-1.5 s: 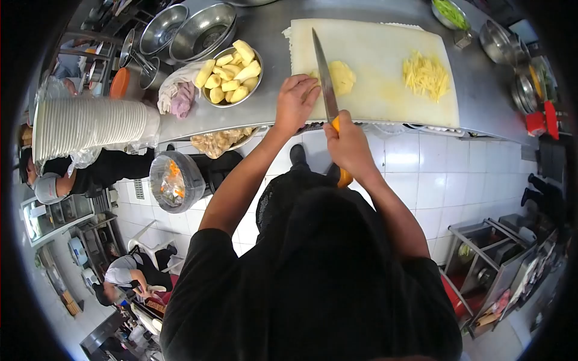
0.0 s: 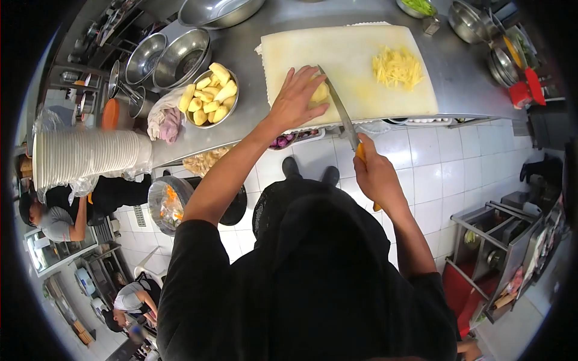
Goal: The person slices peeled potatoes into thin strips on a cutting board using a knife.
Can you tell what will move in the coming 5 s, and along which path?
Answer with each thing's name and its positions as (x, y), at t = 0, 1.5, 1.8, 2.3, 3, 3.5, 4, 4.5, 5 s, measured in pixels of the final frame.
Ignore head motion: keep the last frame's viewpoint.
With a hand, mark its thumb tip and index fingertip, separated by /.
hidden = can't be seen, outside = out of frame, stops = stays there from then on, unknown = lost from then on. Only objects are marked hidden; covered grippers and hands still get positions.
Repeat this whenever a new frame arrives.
chef's knife with orange handle: (351, 134) (345, 119) (333, 102) (336, 112) (330, 101) (333, 114) (321, 66) (327, 102) (325, 85)
left hand: (325, 104)/(324, 76) (311, 95)/(317, 89) (312, 96)/(315, 88) (311, 96)/(312, 89) (311, 95)/(312, 88) (311, 96)/(313, 88) (311, 96)/(313, 89) (312, 97)/(313, 88) (313, 101)/(313, 87)
right hand: (358, 160)/(363, 136) (352, 144)/(356, 119) (341, 131)/(342, 104) (344, 144)/(346, 111) (337, 130)/(339, 99) (342, 148)/(344, 113) (325, 79)/(324, 55) (334, 129)/(333, 98) (333, 103)/(332, 73)

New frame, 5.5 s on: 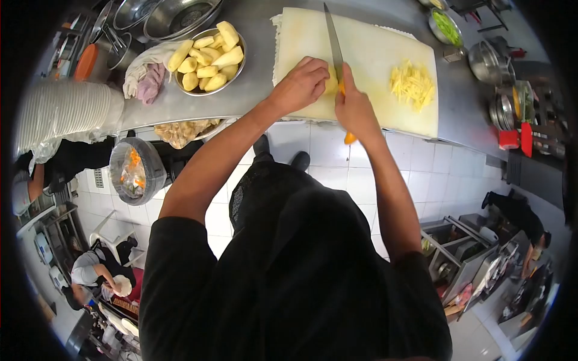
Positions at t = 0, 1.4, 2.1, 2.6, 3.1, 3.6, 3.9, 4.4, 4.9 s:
chef's knife with orange handle: (340, 71) (341, 100) (337, 85) (338, 97) (344, 90) (336, 76) (343, 103) (343, 83) (337, 69)
right hand: (342, 99)/(349, 68) (341, 128)/(348, 93) (336, 116)/(345, 84) (336, 127)/(345, 91) (347, 114)/(353, 78) (336, 104)/(343, 71) (345, 125)/(352, 87) (344, 106)/(350, 72) (340, 94)/(346, 63)

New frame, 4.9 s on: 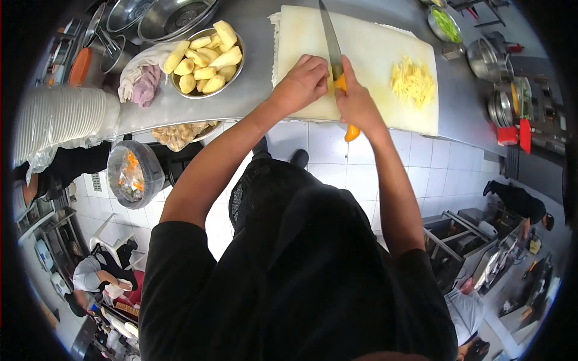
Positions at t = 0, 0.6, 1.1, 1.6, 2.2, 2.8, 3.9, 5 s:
chef's knife with orange handle: (338, 69) (334, 78) (341, 109) (343, 94) (342, 109) (333, 79) (341, 102) (341, 104)
left hand: (323, 82)/(325, 76) (322, 83)/(324, 75) (323, 82)/(325, 75) (322, 84)/(325, 75) (303, 83)/(320, 76) (301, 87)/(321, 75) (301, 86)/(320, 76) (306, 84)/(321, 75)
right hand: (342, 94)/(347, 62) (336, 105)/(344, 70) (344, 138)/(351, 98) (347, 118)/(350, 80) (346, 134)/(353, 94) (334, 105)/(344, 71) (343, 126)/(349, 90) (346, 133)/(350, 92)

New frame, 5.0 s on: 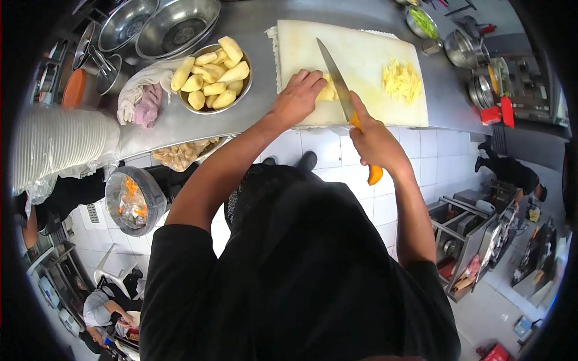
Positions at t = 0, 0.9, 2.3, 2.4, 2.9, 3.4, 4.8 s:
chef's knife with orange handle: (349, 108) (363, 108) (346, 112) (345, 112) (333, 73) (340, 104) (343, 110)
left hand: (311, 93)/(323, 83) (327, 86)/(330, 84) (314, 91)/(324, 84) (314, 92)/(324, 84) (315, 91)/(324, 85) (317, 89)/(323, 82) (319, 88)/(323, 82)
right hand: (358, 134)/(355, 98) (369, 125)/(365, 91) (349, 134)/(352, 99) (349, 135)/(352, 97) (338, 93)/(340, 63) (344, 131)/(348, 93) (349, 134)/(350, 97)

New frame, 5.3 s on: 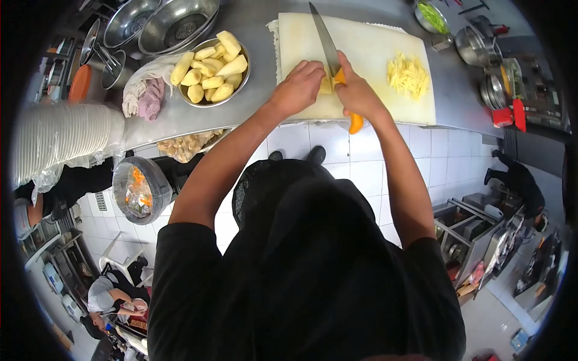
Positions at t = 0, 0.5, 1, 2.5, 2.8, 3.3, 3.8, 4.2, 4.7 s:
chef's knife with orange handle: (334, 66) (338, 100) (342, 89) (334, 75) (341, 108) (333, 71) (333, 97) (339, 87) (332, 96)
right hand: (341, 89)/(343, 57) (343, 126)/(347, 86) (347, 108)/(347, 73) (339, 98)/(341, 64) (345, 135)/(350, 94) (340, 92)/(341, 60) (335, 128)/(342, 87) (345, 109)/(344, 72) (335, 122)/(339, 84)

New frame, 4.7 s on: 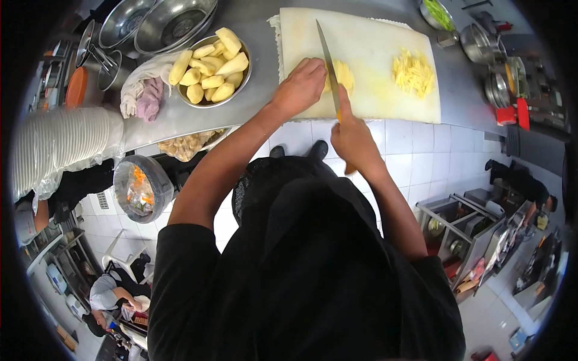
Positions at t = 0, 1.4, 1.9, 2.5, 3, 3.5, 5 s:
chef's knife with orange handle: (336, 95) (332, 82) (339, 84) (341, 101) (339, 99) (330, 66) (328, 69)
stack of yellow potato slices: (339, 78) (340, 78) (327, 80) stops
left hand: (323, 77)/(323, 74) (322, 77)/(323, 73) (309, 78)/(316, 70) (310, 83)/(321, 75) stops
right hand: (339, 121)/(343, 83) (335, 107)/(338, 70) (345, 107)/(350, 74) (346, 130)/(350, 93) (343, 130)/(349, 92) (335, 93)/(340, 59) (333, 100)/(337, 65)

